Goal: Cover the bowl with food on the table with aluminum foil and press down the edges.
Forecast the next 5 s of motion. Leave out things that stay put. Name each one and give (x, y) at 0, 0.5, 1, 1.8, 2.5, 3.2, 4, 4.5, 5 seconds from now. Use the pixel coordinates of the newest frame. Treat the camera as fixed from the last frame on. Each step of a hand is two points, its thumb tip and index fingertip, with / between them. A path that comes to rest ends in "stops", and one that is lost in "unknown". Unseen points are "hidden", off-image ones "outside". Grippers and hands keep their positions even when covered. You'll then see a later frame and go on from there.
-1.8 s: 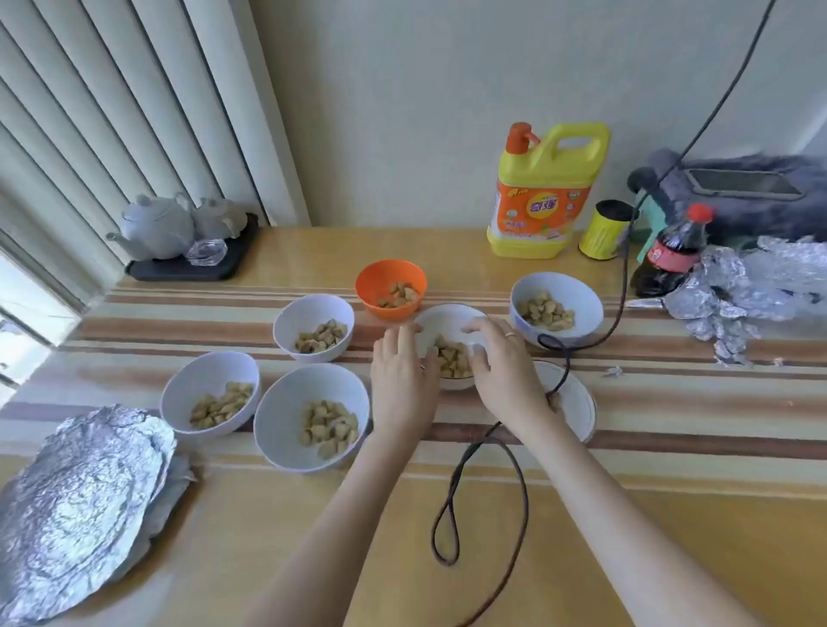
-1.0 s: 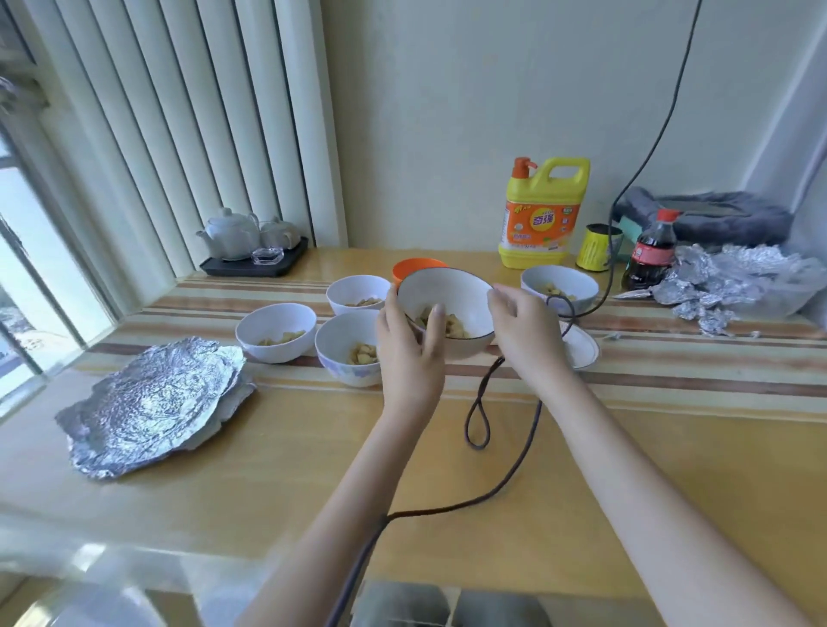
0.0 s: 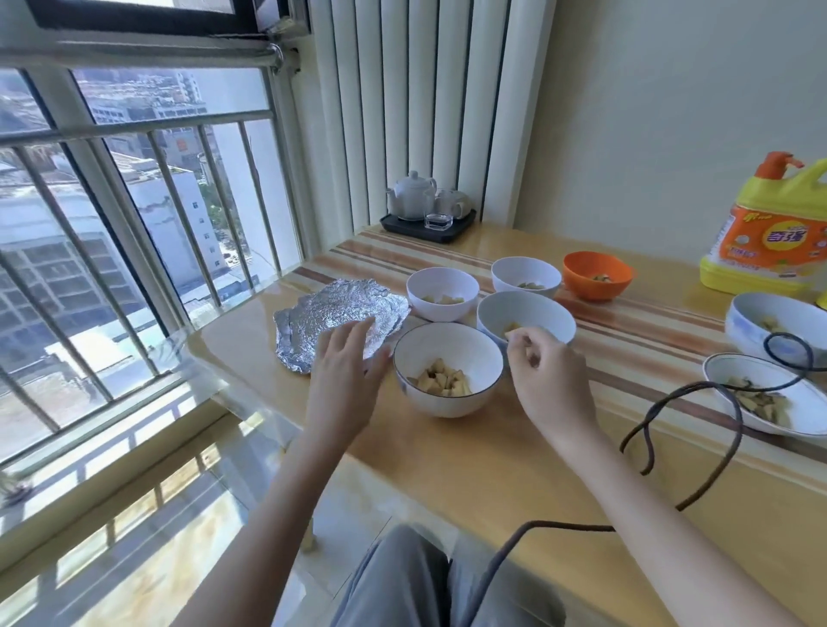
white bowl with dark rim and food: (447, 368) (447, 368) (447, 368) (511, 450) (507, 437) (510, 436) (510, 436) (505, 431) (502, 433)
crinkled aluminum foil sheet: (342, 317) (337, 295) (446, 305) (527, 396) (504, 415) (513, 424) (513, 419) (504, 412) (502, 413)
left hand: (387, 341)/(372, 322) (322, 298)/(328, 296) (350, 270)/(375, 273) (474, 386)/(487, 372) (447, 376)/(458, 356) (517, 366)/(518, 336) (506, 377)/(494, 353) (480, 353)/(503, 350) (467, 365)/(499, 365)
right hand: (514, 336)/(509, 353) (520, 311)/(510, 317) (478, 283)/(480, 277) (564, 364)/(568, 369) (550, 381)/(557, 369) (523, 363)/(510, 337) (545, 363)/(533, 385) (572, 374)/(546, 382) (567, 372)/(562, 412)

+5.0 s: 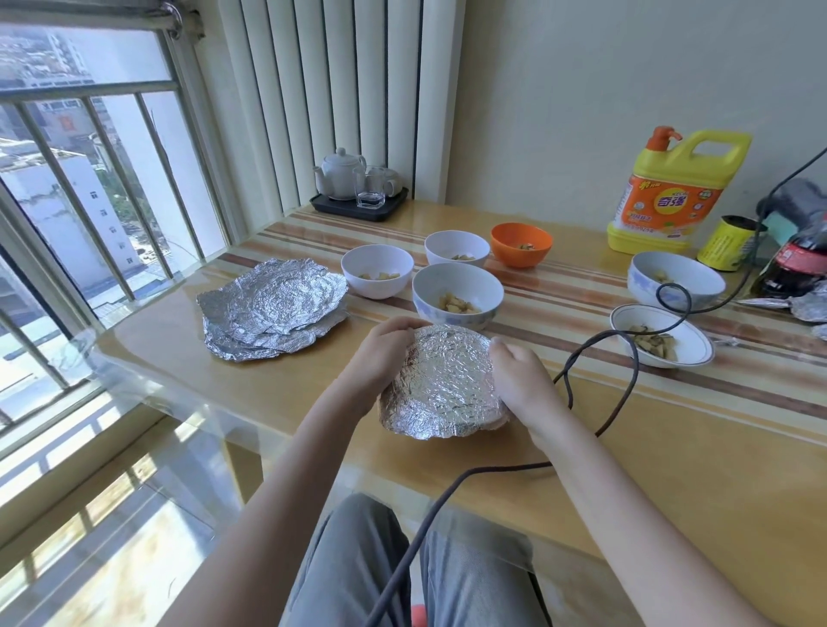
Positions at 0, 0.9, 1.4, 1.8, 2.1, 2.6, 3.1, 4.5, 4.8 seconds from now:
white bowl with dark rim and food: (443, 394) (416, 387) (402, 382) (400, 381) (401, 384) (398, 385) (393, 386) (378, 393) (381, 396)
crinkled aluminum foil sheet: (443, 378) (416, 371) (402, 365) (400, 364) (401, 367) (399, 366) (393, 367) (378, 367) (381, 370)
left hand: (407, 335)/(436, 332) (368, 322)/(379, 346) (361, 294)/(384, 299) (366, 297)/(398, 310) (359, 301)/(386, 312) (382, 301)/(399, 317) (339, 304)/(361, 322) (339, 320)/(375, 330) (334, 322)/(364, 334)
right hand: (497, 331)/(495, 368) (452, 312)/(441, 338) (458, 298)/(440, 315) (448, 314)/(437, 313) (444, 308)/(426, 319) (453, 329)/(443, 363) (453, 303)/(435, 334) (434, 338)/(412, 349) (430, 334)/(417, 365)

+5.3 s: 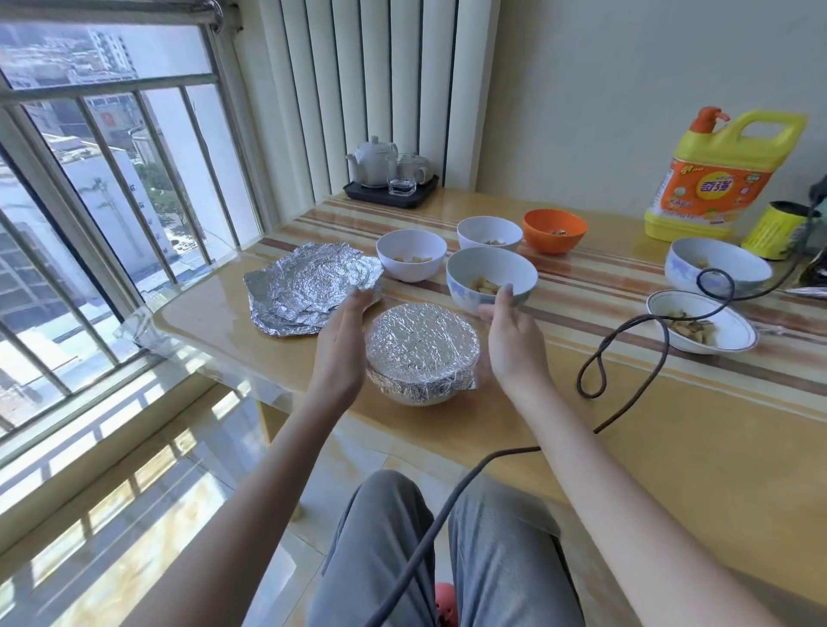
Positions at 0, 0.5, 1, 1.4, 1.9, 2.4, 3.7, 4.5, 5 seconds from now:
white bowl with dark rim and food: (423, 371) (420, 373) (422, 372) (431, 372) (428, 371) (434, 373) (443, 358) (440, 358) (447, 361)
crinkled aluminum foil sheet: (423, 345) (420, 348) (422, 348) (432, 348) (429, 347) (435, 348) (446, 336) (441, 336) (448, 339)
left hand: (352, 283)/(379, 287) (375, 290)/(406, 306) (362, 278)/(391, 282) (400, 279)/(424, 304) (367, 272)/(402, 282) (382, 284)/(407, 301) (444, 264)/(457, 296) (427, 261)/(457, 302) (385, 257)/(422, 277)
right hand: (502, 279)/(467, 314) (475, 305)/(452, 339) (485, 305)/(480, 293) (494, 320)/(473, 312) (531, 317)/(486, 309) (508, 316)/(457, 316) (493, 279)/(465, 301) (514, 300)/(477, 313) (531, 286)/(476, 297)

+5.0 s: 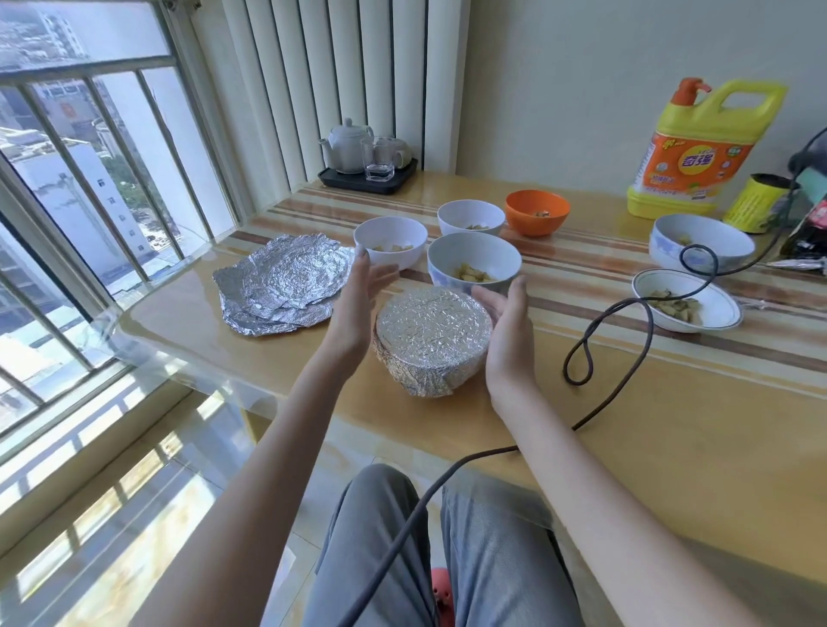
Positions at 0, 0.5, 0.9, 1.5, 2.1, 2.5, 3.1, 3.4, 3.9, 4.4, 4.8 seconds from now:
crinkled aluminum foil sheet: (432, 331) (439, 331) (436, 331) (438, 332) (456, 340) (460, 338) (454, 334) (457, 339) stops
left hand: (361, 248)/(402, 267) (403, 250)/(438, 292) (397, 253)/(444, 284) (404, 257)/(422, 251) (456, 389)/(498, 303) (465, 389)/(497, 305) (453, 413)/(499, 279) (459, 412)/(509, 315) (460, 413)/(509, 317) (458, 412)/(507, 314) (460, 406)/(505, 310)
right hand: (515, 272)/(459, 286) (502, 265)/(448, 290) (500, 274)/(447, 286) (521, 305)/(499, 297) (469, 373)/(495, 368) (482, 362)/(497, 366) (464, 395)/(493, 363) (473, 377)/(488, 369) (477, 372)/(488, 369) (477, 364)/(514, 362) (474, 353)/(509, 355)

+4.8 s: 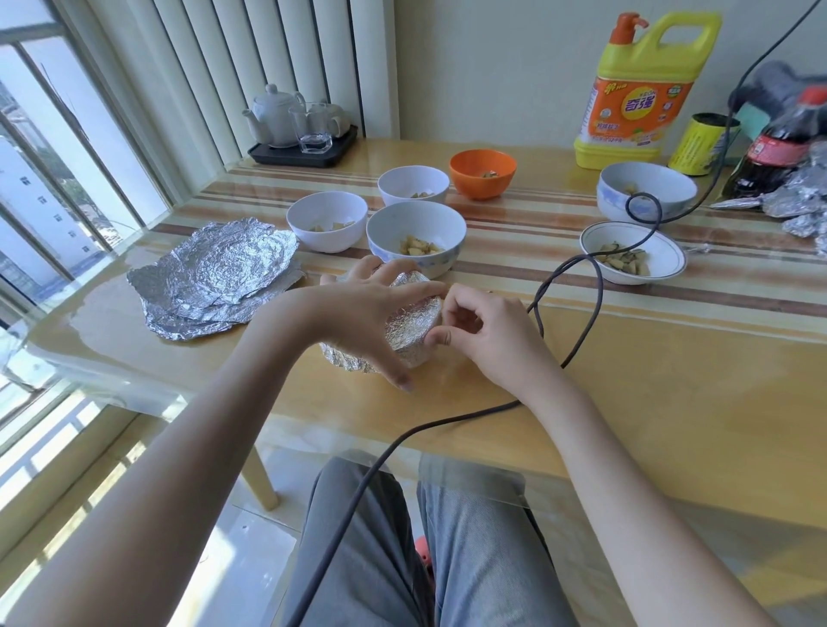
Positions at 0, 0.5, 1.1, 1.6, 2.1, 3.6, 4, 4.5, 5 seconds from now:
white bowl with dark rim and food: (382, 334) (383, 337) (378, 337) (378, 338) (381, 336) (373, 339) stops
left hand: (410, 389)/(450, 282) (450, 374)/(437, 267) (388, 385)/(449, 290) (384, 382)/(448, 292) (394, 375)/(445, 286) (410, 372)/(427, 276) (402, 397)/(431, 256) (375, 398)/(433, 278) (376, 395)/(434, 282)
right hand: (417, 333)/(455, 331) (447, 357)/(457, 348) (401, 366)/(437, 354) (419, 354)/(435, 362) (429, 330)/(445, 341) (425, 340)/(474, 344) (402, 381)/(435, 352) (402, 359)/(430, 349) (409, 351)/(438, 355)

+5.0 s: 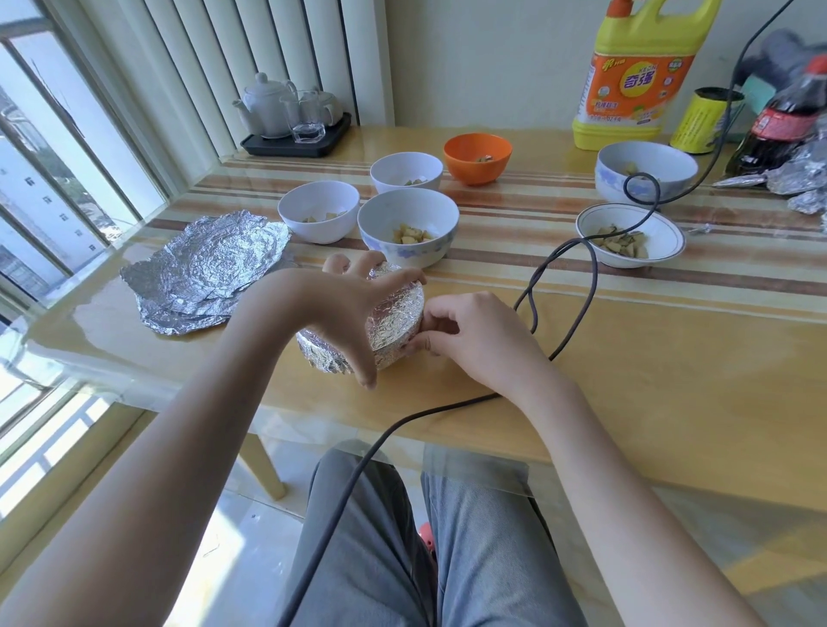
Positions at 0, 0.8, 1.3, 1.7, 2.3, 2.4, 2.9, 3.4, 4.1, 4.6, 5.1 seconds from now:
left hand: (369, 386)/(425, 270) (368, 379)/(423, 268) (381, 399)/(415, 239) (366, 385)/(429, 294) (366, 387)/(429, 298) (366, 387)/(429, 298) (368, 386)/(428, 294) (401, 389)/(406, 243) (352, 385)/(418, 290) stops
right hand: (400, 341)/(430, 344) (398, 336)/(439, 350) (393, 379)/(424, 344) (394, 358)/(422, 349) (403, 341)/(428, 361) (404, 338)/(432, 358) (401, 342)/(440, 343) (417, 336)/(416, 332) (381, 352)/(408, 343) (390, 340)/(433, 345) (380, 338)/(436, 349)

